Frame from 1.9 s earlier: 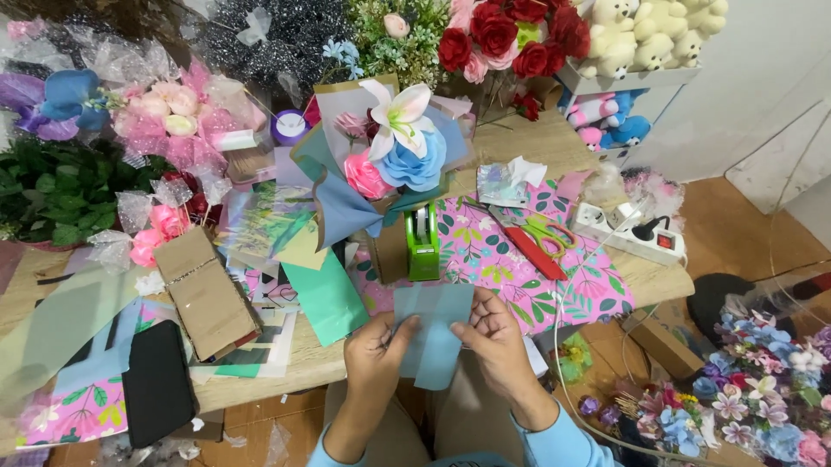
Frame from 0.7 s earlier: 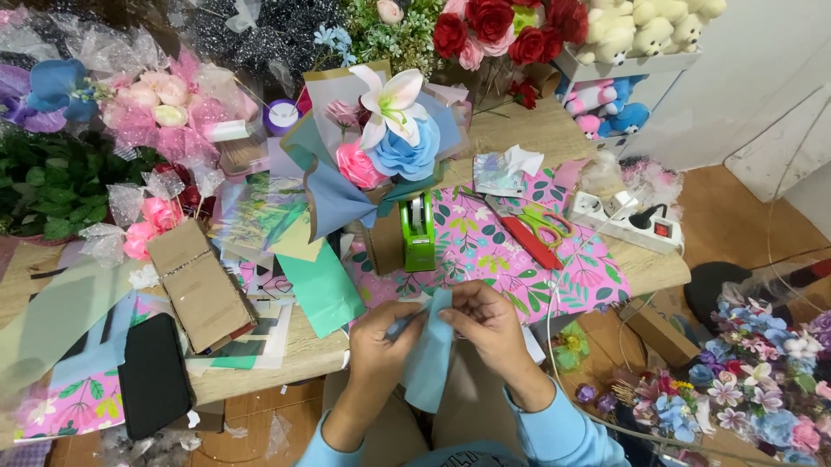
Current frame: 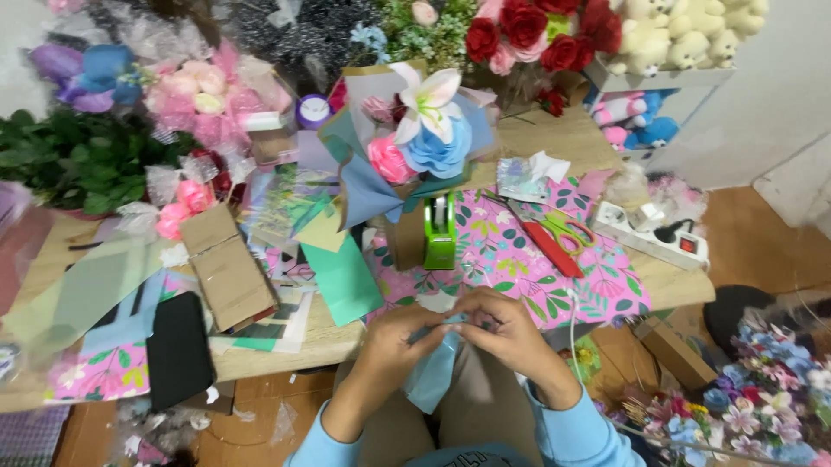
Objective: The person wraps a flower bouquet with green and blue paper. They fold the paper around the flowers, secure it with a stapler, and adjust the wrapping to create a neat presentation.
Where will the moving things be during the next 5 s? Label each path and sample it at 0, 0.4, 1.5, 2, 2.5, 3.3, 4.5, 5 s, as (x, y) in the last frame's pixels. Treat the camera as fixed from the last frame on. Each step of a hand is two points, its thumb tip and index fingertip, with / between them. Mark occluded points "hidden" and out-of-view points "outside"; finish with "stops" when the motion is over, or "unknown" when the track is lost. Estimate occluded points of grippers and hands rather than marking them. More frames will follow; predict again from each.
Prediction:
light blue translucent paper sheet: (434, 363) (434, 335) (391, 310) (371, 305) (361, 313) (383, 344) (401, 369) (409, 382)
left hand: (450, 327)/(451, 328) (407, 327)/(406, 306) (334, 336)/(332, 335) (349, 333)/(349, 306) (358, 332)/(366, 313) (361, 331)/(361, 317) (391, 333)/(393, 323) (399, 340)/(406, 330)
right hand: (455, 324)/(449, 312) (470, 312)/(468, 286) (454, 302)/(446, 308) (412, 362)/(409, 300) (382, 376)/(372, 324) (406, 343)/(400, 337) (405, 344)/(407, 343) (415, 325)/(423, 315)

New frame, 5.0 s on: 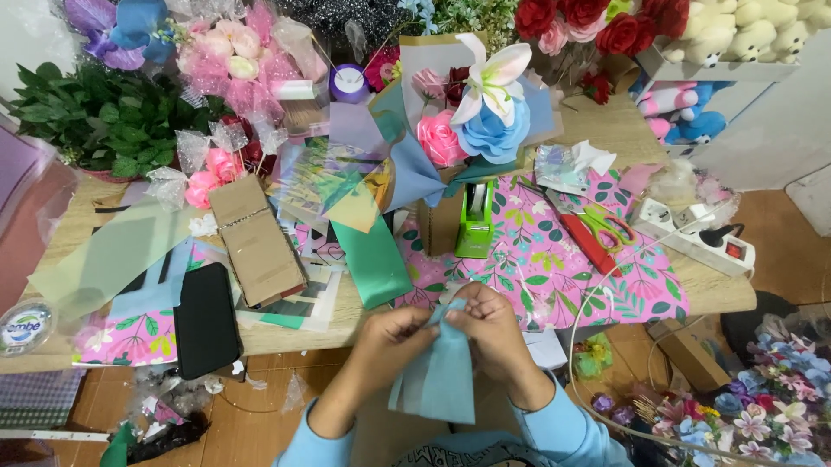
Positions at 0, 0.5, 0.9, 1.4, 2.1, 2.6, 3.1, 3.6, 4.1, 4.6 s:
light blue translucent paper sheet: (439, 370) (415, 300) (431, 259) (436, 252) (464, 259) (465, 285) (476, 295) (475, 297) (478, 290) (476, 273)
left hand: (430, 327)/(437, 318) (459, 315)/(453, 300) (458, 295)/(455, 285) (471, 283)/(472, 277) (408, 274)/(419, 247) (440, 288)/(422, 233) (455, 308)/(456, 261) (456, 301)/(440, 302) (451, 293)/(445, 250) (439, 305)/(431, 260)
right hand: (446, 313)/(455, 304) (476, 291)/(482, 293) (477, 290)/(480, 282) (479, 290)/(485, 277) (503, 285)/(509, 279) (511, 296)/(515, 292) (517, 301)/(525, 294) (519, 300)/(526, 291) (522, 299)/(530, 289) (520, 291)/(528, 282)

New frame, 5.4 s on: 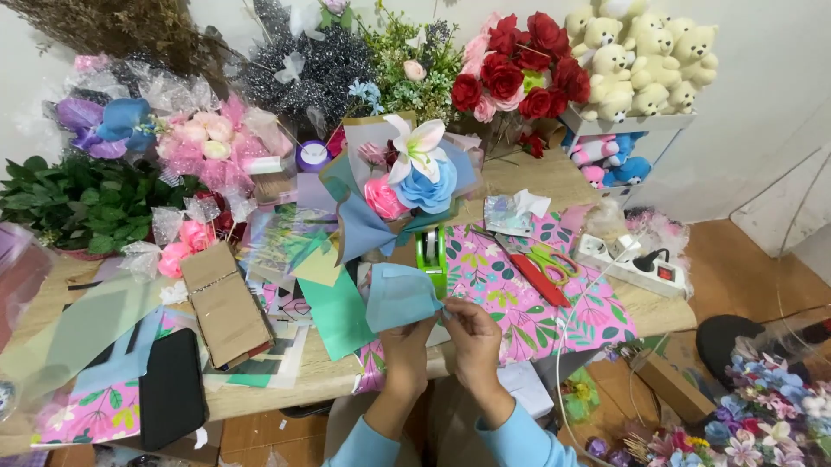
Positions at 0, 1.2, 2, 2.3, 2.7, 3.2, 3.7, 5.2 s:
light blue translucent paper sheet: (401, 297) (414, 282) (445, 274) (410, 265) (388, 273) (388, 279) (387, 293) (393, 302)
wrapped bouquet with white lily and blue and pink roses: (404, 185) (404, 185) (385, 183) (375, 189) (392, 201) (399, 206) (396, 226) (403, 237)
left hand: (437, 311)/(426, 294) (441, 313)/(441, 303) (409, 262)/(379, 245) (412, 285)/(389, 254) (414, 299)/(403, 277) (415, 301)/(418, 292) (421, 296)/(406, 278) (423, 297)/(411, 281)
right hand: (445, 316)/(448, 308) (452, 309)/(452, 301) (475, 305)/(479, 297) (446, 294)/(449, 289) (427, 288)/(430, 287) (428, 293)/(432, 291) (429, 298)/(429, 294) (434, 302)/(428, 292)

